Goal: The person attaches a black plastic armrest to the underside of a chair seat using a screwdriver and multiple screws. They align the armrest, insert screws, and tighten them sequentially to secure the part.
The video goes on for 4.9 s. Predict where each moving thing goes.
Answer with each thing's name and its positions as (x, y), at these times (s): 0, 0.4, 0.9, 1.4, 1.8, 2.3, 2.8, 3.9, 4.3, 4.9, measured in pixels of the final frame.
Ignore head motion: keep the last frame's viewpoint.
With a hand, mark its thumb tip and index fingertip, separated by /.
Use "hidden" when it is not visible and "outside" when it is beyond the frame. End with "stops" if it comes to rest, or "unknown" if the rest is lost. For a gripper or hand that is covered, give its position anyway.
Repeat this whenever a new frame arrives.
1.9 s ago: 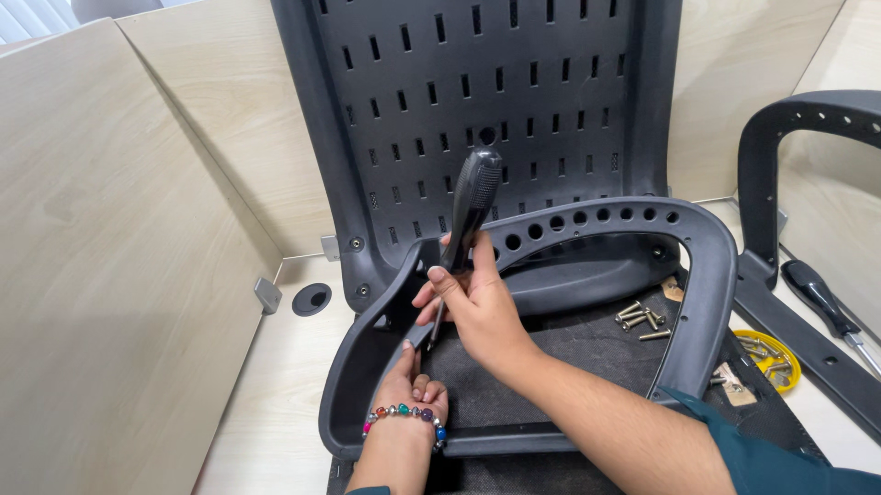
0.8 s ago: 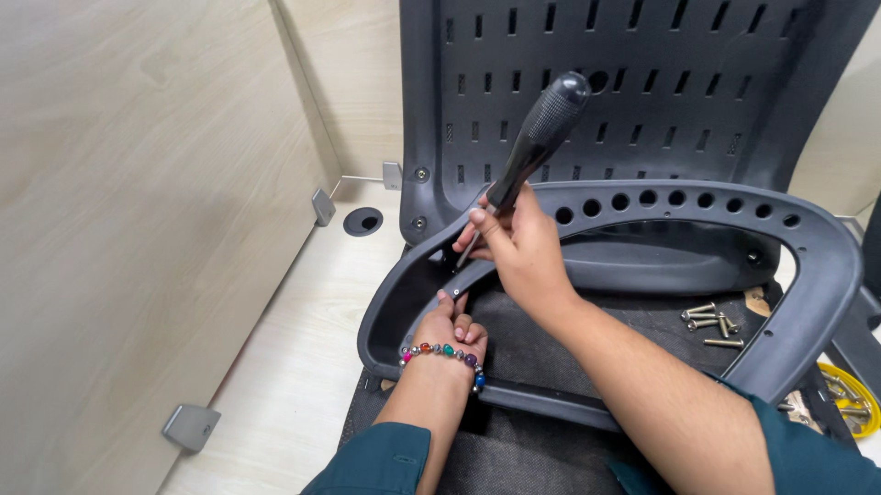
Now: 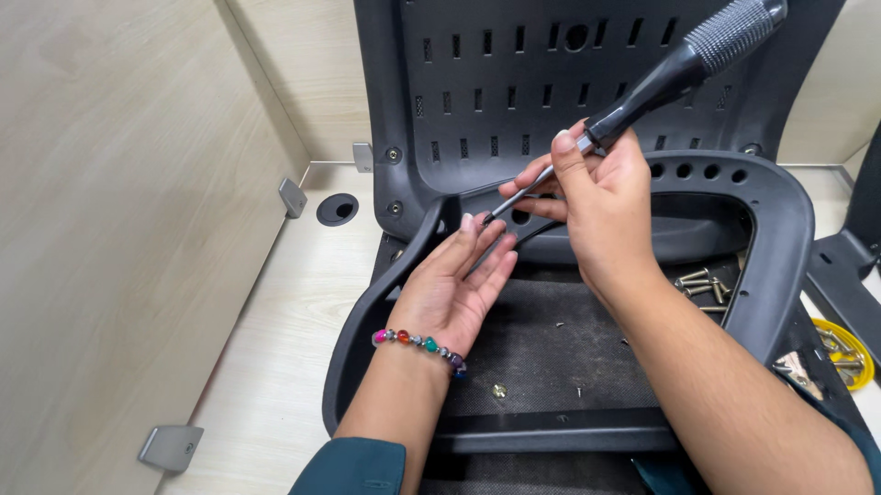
black plastic armrest frame with holes: (658, 182) (601, 178) (601, 178) (601, 178) (601, 178) (606, 184) (655, 163) (699, 163) (694, 164) (686, 173)
black-handled screwdriver: (626, 114) (791, 128) (839, 166) (807, 164) (814, 161) (836, 163) outside (604, 123) (610, 126) (605, 144)
small silver screw: (486, 219) (569, 270) (576, 288) (584, 306) (584, 306) (584, 306) (584, 306) hidden hidden hidden
left hand: (464, 223)/(487, 223) (562, 267)/(562, 262) (605, 286)/(614, 274) (599, 277)/(612, 258) (540, 247)/(550, 246) (418, 303)/(454, 309) (423, 230)/(468, 239) (436, 203)/(490, 208) (434, 209)/(489, 218) (420, 256)/(448, 267)
right hand: (564, 132)/(567, 139) (729, 122)/(738, 130) (794, 153)/(807, 166) (779, 157)/(781, 165) (751, 158)/(762, 164) (760, 172)/(767, 175) (805, 173)/(810, 177) (551, 137)/(558, 134) (560, 136)/(566, 133) (550, 161)/(556, 154)

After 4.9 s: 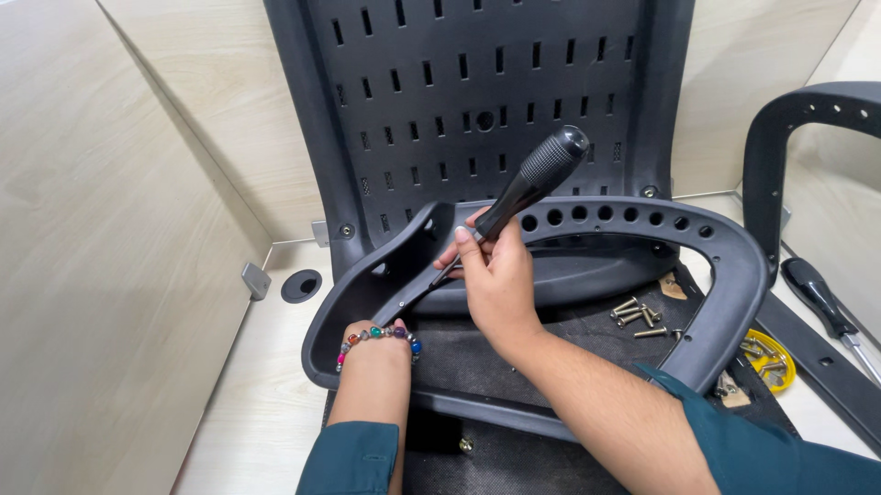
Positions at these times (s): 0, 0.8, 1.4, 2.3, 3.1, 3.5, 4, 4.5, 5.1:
black plastic armrest frame with holes: (580, 224) (613, 204) (599, 207) (563, 217) (560, 212) (563, 219) (572, 211) (577, 205) (579, 204)
black-handled screwdriver: (504, 210) (547, 177) (516, 182) (475, 181) (450, 193) (416, 207) (418, 194) (413, 207) (422, 181)
left hand: (375, 321)/(403, 328) (404, 263)/(416, 257) (408, 262)/(417, 258) (401, 278)/(414, 264) (418, 259)/(422, 266) (427, 257)/(439, 258) (424, 263)/(434, 264) (422, 241)/(435, 249) (430, 258)/(438, 259)
right hand: (462, 229)/(468, 222) (501, 187)/(507, 187) (477, 192)/(484, 190) (439, 207)/(447, 202) (423, 224)/(428, 218) (409, 236)/(417, 219) (425, 224)/(420, 189) (405, 231)/(414, 220) (434, 207)/(429, 177)

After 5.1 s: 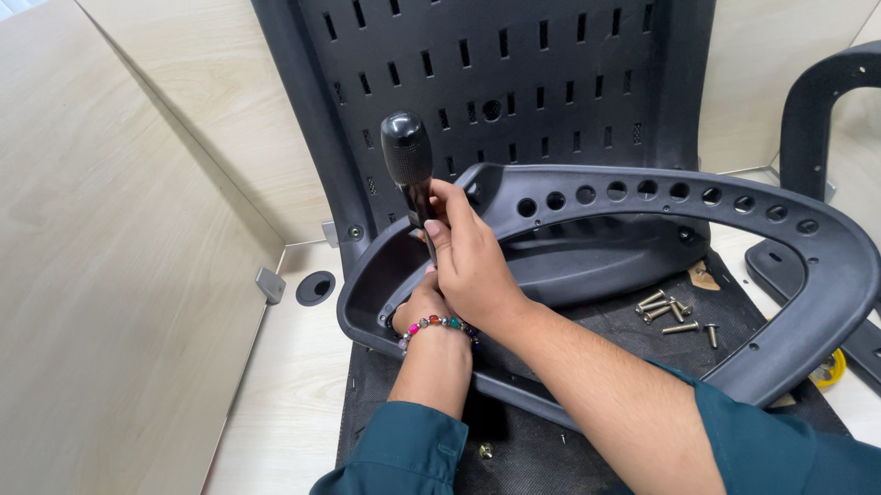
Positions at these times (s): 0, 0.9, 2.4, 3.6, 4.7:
black-handled screwdriver: (416, 193) (419, 217) (447, 199) (549, 332) (544, 356)
left hand: (434, 265)/(443, 266) (435, 246)/(444, 255) (437, 257)/(440, 261) (443, 264)/(436, 273) (438, 266)/(430, 273)
right hand: (429, 220)/(424, 187) (398, 252)/(407, 213) (419, 223)/(424, 202) (562, 361)/(564, 339) (465, 270)/(448, 253)

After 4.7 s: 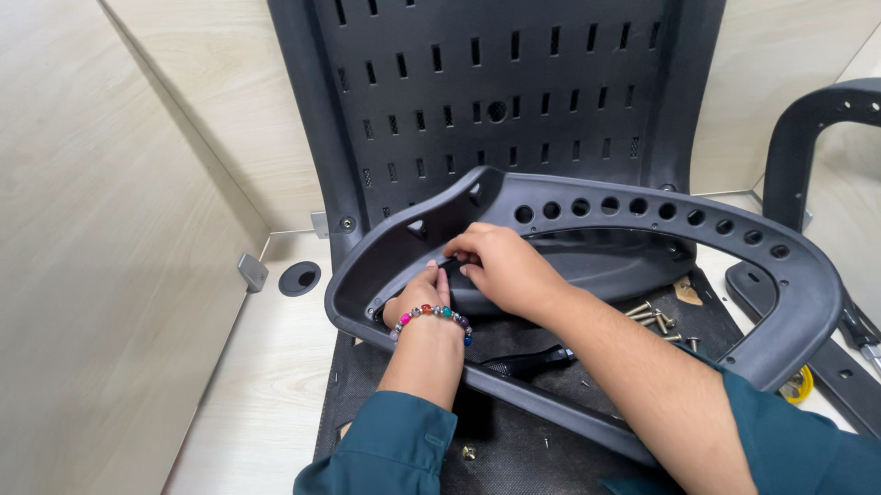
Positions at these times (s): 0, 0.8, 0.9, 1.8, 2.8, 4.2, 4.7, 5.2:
left hand: (433, 263)/(424, 270) (430, 264)/(430, 266) (431, 264)/(430, 267) (407, 269)/(422, 270) (389, 275)/(415, 267) (375, 281)/(407, 271) (401, 263)/(420, 261) (326, 289)/(358, 295)
right hand: (462, 268)/(447, 249) (440, 266)/(443, 260) (441, 265)/(444, 262) (471, 287)/(474, 278) (554, 321)/(548, 311) (463, 238)/(448, 265) (456, 247)/(433, 257) (462, 239)/(444, 242)

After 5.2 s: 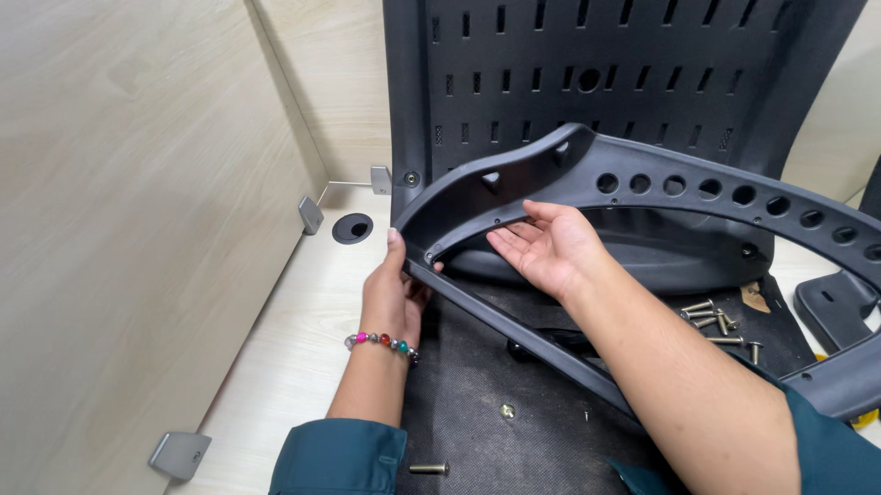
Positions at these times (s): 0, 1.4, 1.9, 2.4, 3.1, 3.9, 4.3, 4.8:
black plastic armrest frame with holes: (673, 197) (681, 223) (676, 225) (675, 223) (671, 224) (698, 224) (692, 219) (666, 213)
black-handled screwdriver: (562, 338) (600, 338) (605, 339) (606, 336) (625, 331) (647, 200) (579, 185) (549, 186)
left hand: (390, 231)/(415, 244) (433, 247)/(441, 268) (428, 248)/(440, 270) (431, 249)/(443, 271) (432, 253)/(447, 273) (432, 250)/(454, 281) (424, 250)/(451, 280) (420, 251)/(449, 279)
right hand: (530, 203)/(508, 205) (640, 397)/(640, 371) (619, 358)/(617, 327) (626, 348)/(624, 321) (659, 348)/(643, 311) (623, 228)/(634, 201) (543, 208)/(571, 177) (516, 212)/(545, 173)

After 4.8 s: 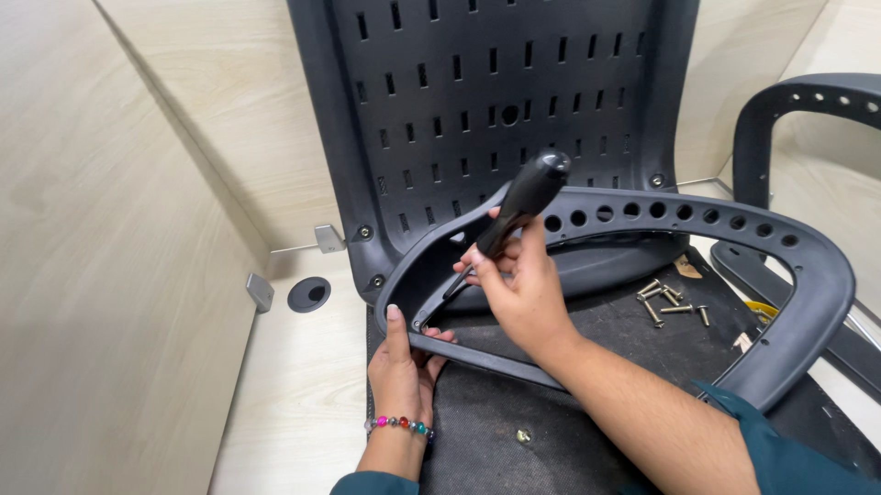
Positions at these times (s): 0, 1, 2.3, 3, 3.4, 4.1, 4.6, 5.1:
black-handled screwdriver: (501, 231) (431, 262) (371, 254) (395, 246) (475, 215) (483, 235) (451, 250) (428, 252)
left hand: (389, 309)/(422, 328) (359, 325)/(411, 324) (371, 320)/(416, 321) (370, 319)/(418, 320) (368, 314)/(409, 321) (413, 327)/(420, 338) (404, 330)/(420, 341) (362, 320)/(413, 332)
right hand: (474, 256)/(492, 214) (407, 292)/(410, 254) (371, 282)/(373, 272) (417, 242)/(381, 276) (460, 240)/(452, 233) (472, 261)/(472, 254) (446, 281)/(450, 254) (424, 289)/(429, 264)

